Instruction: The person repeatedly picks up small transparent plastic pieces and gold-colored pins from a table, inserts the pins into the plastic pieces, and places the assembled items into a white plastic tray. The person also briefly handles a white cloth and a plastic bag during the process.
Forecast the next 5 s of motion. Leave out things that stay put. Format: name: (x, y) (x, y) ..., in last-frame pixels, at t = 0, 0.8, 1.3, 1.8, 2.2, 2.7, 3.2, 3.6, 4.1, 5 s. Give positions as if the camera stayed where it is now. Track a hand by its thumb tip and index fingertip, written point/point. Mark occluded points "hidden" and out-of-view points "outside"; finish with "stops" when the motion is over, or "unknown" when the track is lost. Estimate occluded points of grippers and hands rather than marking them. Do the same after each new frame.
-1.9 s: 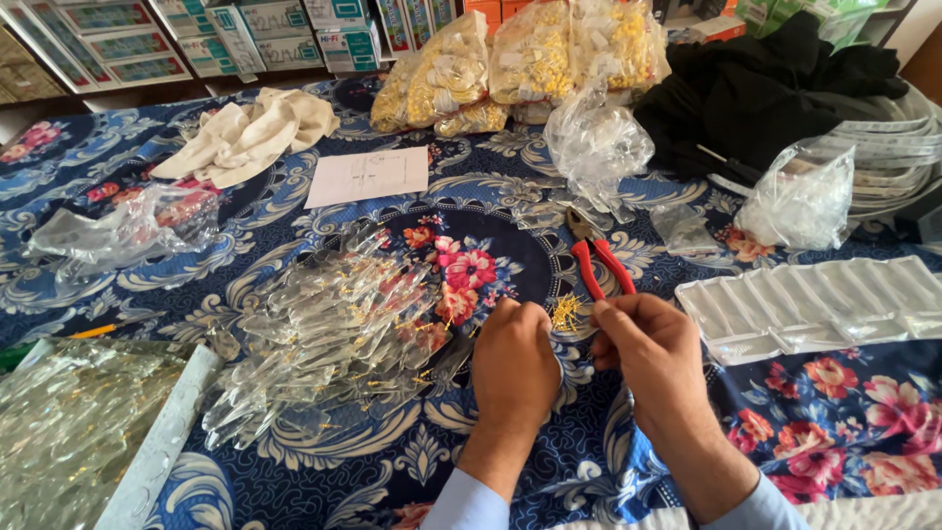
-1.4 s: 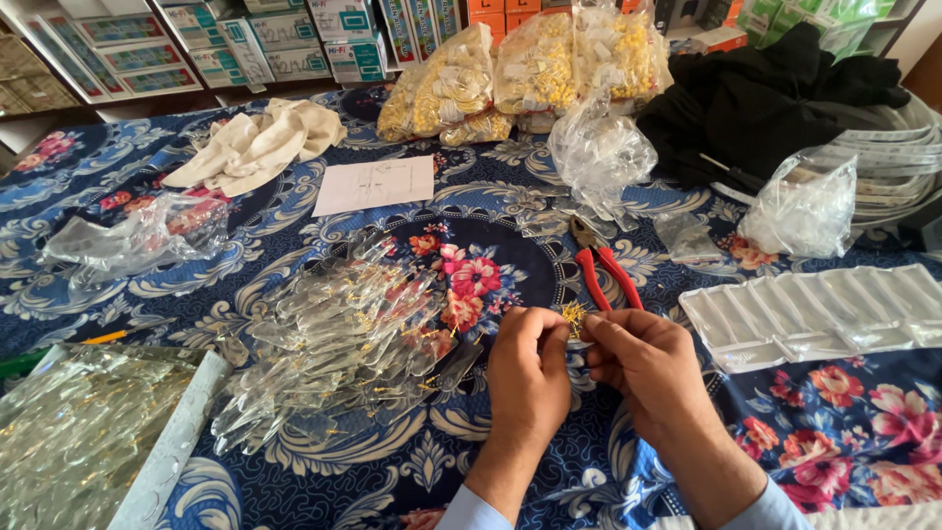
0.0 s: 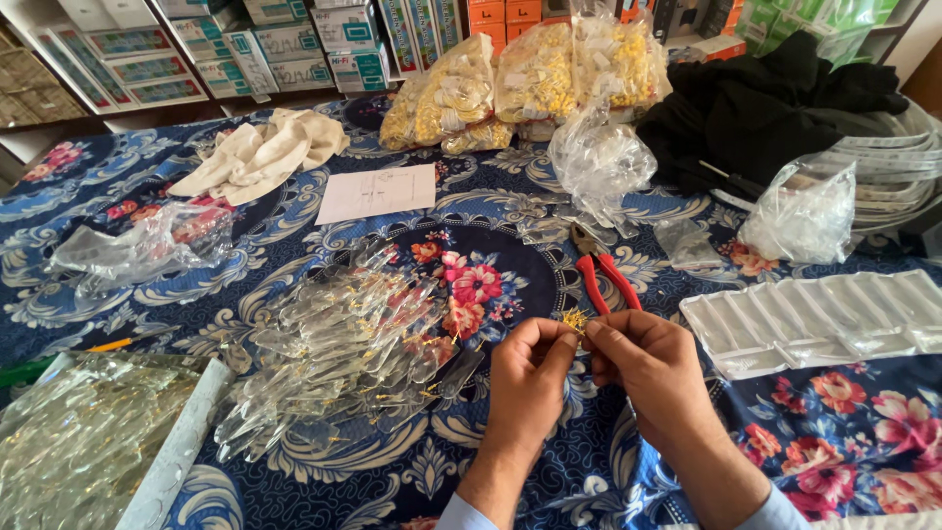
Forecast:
clear faceted pendant piece: hidden hidden (504, 286) (557, 333) (569, 341) (563, 346) (559, 349) (545, 360) stops
small gold pin: (581, 334) (598, 316) (584, 316) (583, 320) (580, 328) (570, 337) (568, 343) (572, 341) (568, 344) hidden
left hand: (575, 333)/(578, 335) (546, 235)/(546, 232) (502, 284)/(494, 272) (559, 353)/(552, 331) (562, 347)/(570, 346) (564, 348)/(566, 350) (569, 356)/(567, 348) (573, 355)/(567, 353) (568, 355)/(565, 351) (533, 345)/(530, 344)
right hand: (597, 324)/(587, 331) (609, 319)/(600, 328) (600, 318)/(589, 326) (598, 319)/(589, 320) (592, 331)/(596, 325) (580, 338)/(584, 328) (579, 341)/(584, 331) (582, 339)/(579, 341) (580, 340)/(576, 348) (578, 343)/(573, 352)

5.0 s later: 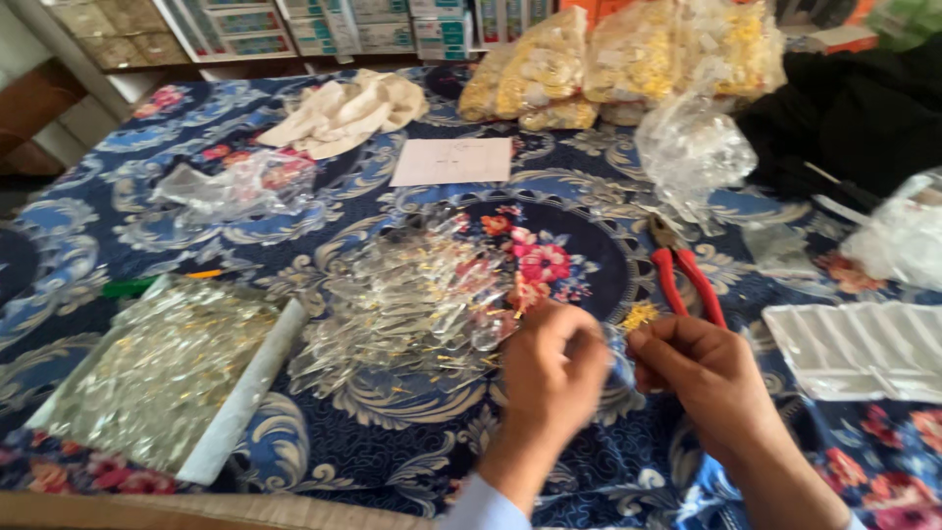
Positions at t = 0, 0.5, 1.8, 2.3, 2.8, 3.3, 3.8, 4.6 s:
small gold pin: hidden hidden hidden hidden (640, 328) (655, 315) (657, 319) (663, 308)
left hand: (596, 332)/(593, 330) (540, 324)/(523, 318) (622, 347)/(621, 332) (623, 341)/(619, 342) (629, 335)/(629, 335) (596, 247)/(599, 246) (595, 196)/(601, 192) (596, 279)/(576, 269)
right hand: (640, 338)/(632, 346) (671, 340)/(674, 327) (662, 350)/(661, 337) (652, 337)/(656, 324) (660, 329)/(650, 331) (661, 320)/(657, 325) (666, 325)/(659, 330) (681, 312)/(667, 313)

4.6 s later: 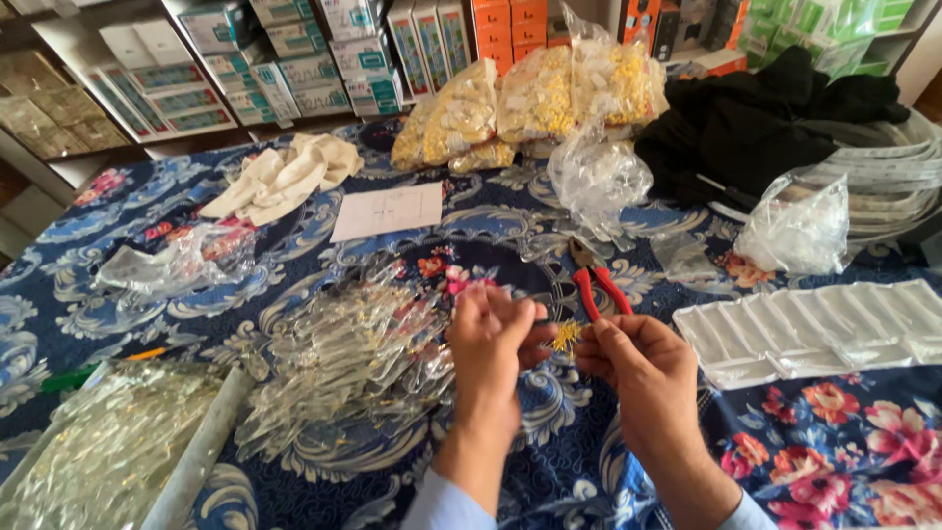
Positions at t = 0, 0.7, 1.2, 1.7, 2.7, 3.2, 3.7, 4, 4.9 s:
clear faceted pendant piece: (493, 315) (560, 352) (559, 353) (560, 360) (548, 368) (544, 369) hidden hidden hidden
small gold pin: (593, 322) (575, 339) (567, 345) (575, 349) (572, 353) (573, 354) hidden hidden hidden
left hand: (528, 305)/(511, 297) (559, 352)/(564, 353) (566, 354)/(570, 351) (573, 362)/(573, 356) (570, 361)/(564, 361) (570, 365)/(565, 363) (435, 340)/(430, 335) (474, 336)/(461, 335) (568, 345)/(579, 344)
right hand: (609, 324)/(599, 327) (586, 342)/(592, 336) (577, 347)/(584, 340) (588, 341)/(585, 342) (585, 347)/(582, 350) (587, 353)/(581, 355) (621, 322)/(622, 327) (596, 355)/(597, 341) (600, 334)/(594, 342)

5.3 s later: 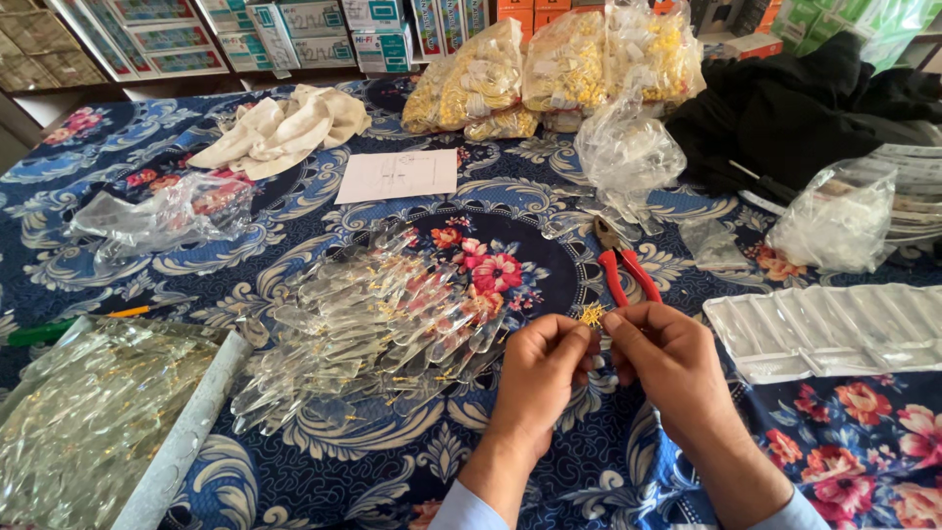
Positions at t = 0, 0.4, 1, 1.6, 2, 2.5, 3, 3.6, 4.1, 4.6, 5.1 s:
clear faceted pendant piece: hidden hidden hidden (558, 242) (574, 332) (583, 330) (595, 336) (577, 346) (574, 348) (570, 350) hidden
small gold pin: (602, 321) (600, 328) (617, 313) (618, 311) (607, 316) (605, 321) (604, 325) (603, 326) (597, 329) (598, 335) hidden
left hand: (587, 332)/(597, 341) (593, 333)/(599, 342) (560, 244)/(561, 242) (569, 240)/(562, 242) (583, 337)/(587, 333) (593, 337)/(594, 334) (600, 337)/(602, 329) (605, 339)/(604, 332) (596, 341)/(593, 336) (598, 344)/(593, 343) (554, 322)/(553, 323)
right hand: (612, 319)/(606, 327) (615, 327)/(606, 330) (625, 314)/(620, 322) (634, 311)/(625, 312) (620, 324)/(624, 314) (616, 327)/(620, 315) (612, 327)/(617, 316) (621, 323)/(611, 322) (614, 325)/(607, 324) (619, 330)/(607, 332) (635, 307)/(622, 316)

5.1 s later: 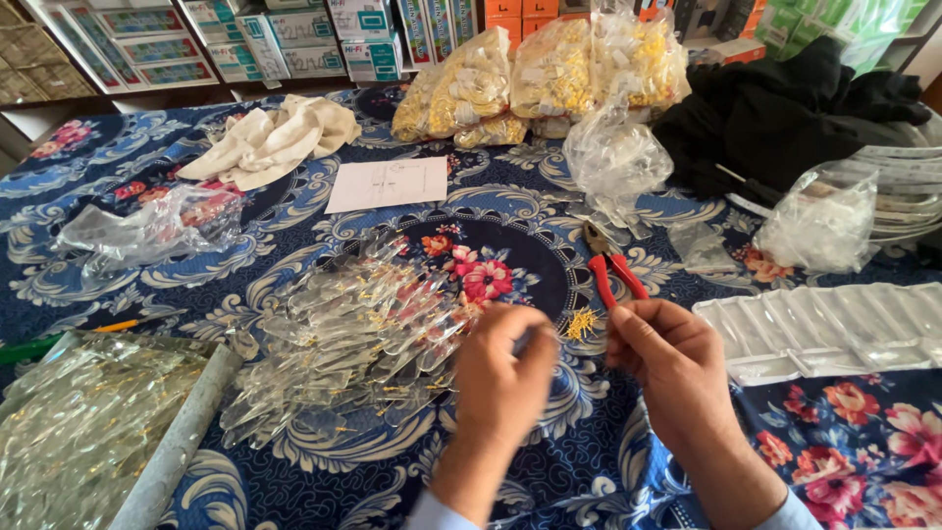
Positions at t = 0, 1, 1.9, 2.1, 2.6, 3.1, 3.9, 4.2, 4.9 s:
small gold pin: hidden hidden hidden hidden (588, 324) (601, 326) (609, 317) (637, 304) (635, 309)
left hand: (546, 328)/(545, 329) (567, 339)/(560, 343) (570, 323)/(570, 318) (576, 320)/(574, 325) (569, 313)/(567, 317) (587, 331)/(592, 322) (579, 324)/(577, 323) (588, 240)/(588, 246) (599, 205)/(591, 200)
right hand: (626, 312)/(613, 320) (595, 341)/(600, 335) (597, 340)/(603, 334) (597, 336)/(605, 329) (598, 325)/(595, 349) (619, 320)/(607, 332) (623, 312)/(613, 317) (654, 305)/(643, 311) (649, 311)/(641, 314)

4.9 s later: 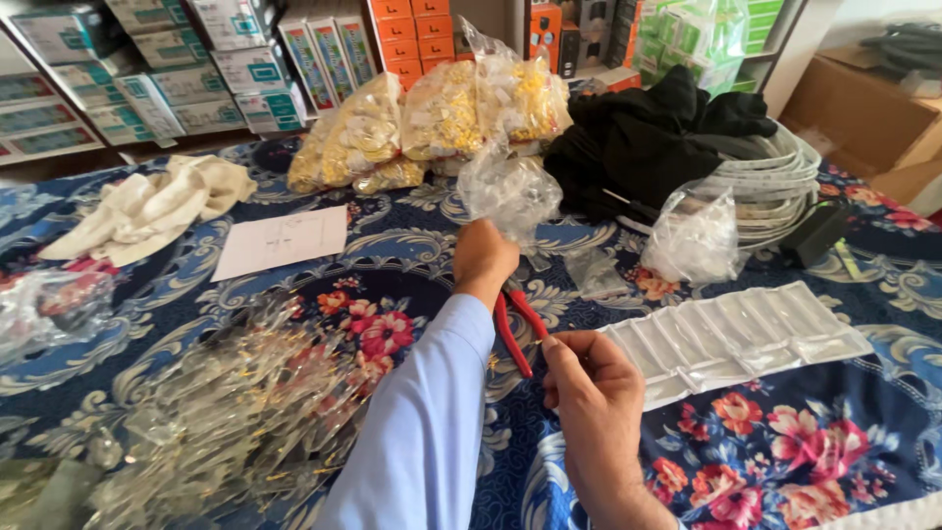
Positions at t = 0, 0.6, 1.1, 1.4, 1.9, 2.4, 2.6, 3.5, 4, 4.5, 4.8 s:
clear faceted pendant piece: hidden (468, 333) (511, 354) (511, 355) (508, 358) (501, 368) (493, 381) (466, 380) hidden hidden hidden
small gold pin: (540, 342) (536, 337) (523, 345) (519, 348) (520, 352) (523, 356) (517, 362) hidden hidden hidden hidden
left hand: (509, 235)/(502, 231) (481, 343)/(477, 331) (513, 358)/(513, 356) (515, 355)/(514, 361) (517, 364)/(518, 359) (520, 366)/(517, 369) (515, 374)/(510, 372) (489, 372)/(485, 376) (361, 372)/(342, 366) (466, 365)/(456, 370) (478, 380)/(480, 369)
right hand: (553, 342)/(546, 346) (545, 343)/(540, 338) (532, 348)/(539, 340) (526, 355)/(532, 344) (534, 353)/(538, 348) (537, 353)/(531, 358) (534, 354)/(526, 361) (523, 356)/(515, 362) (528, 355)/(530, 356) (500, 398)/(503, 388) (502, 390)/(507, 381)

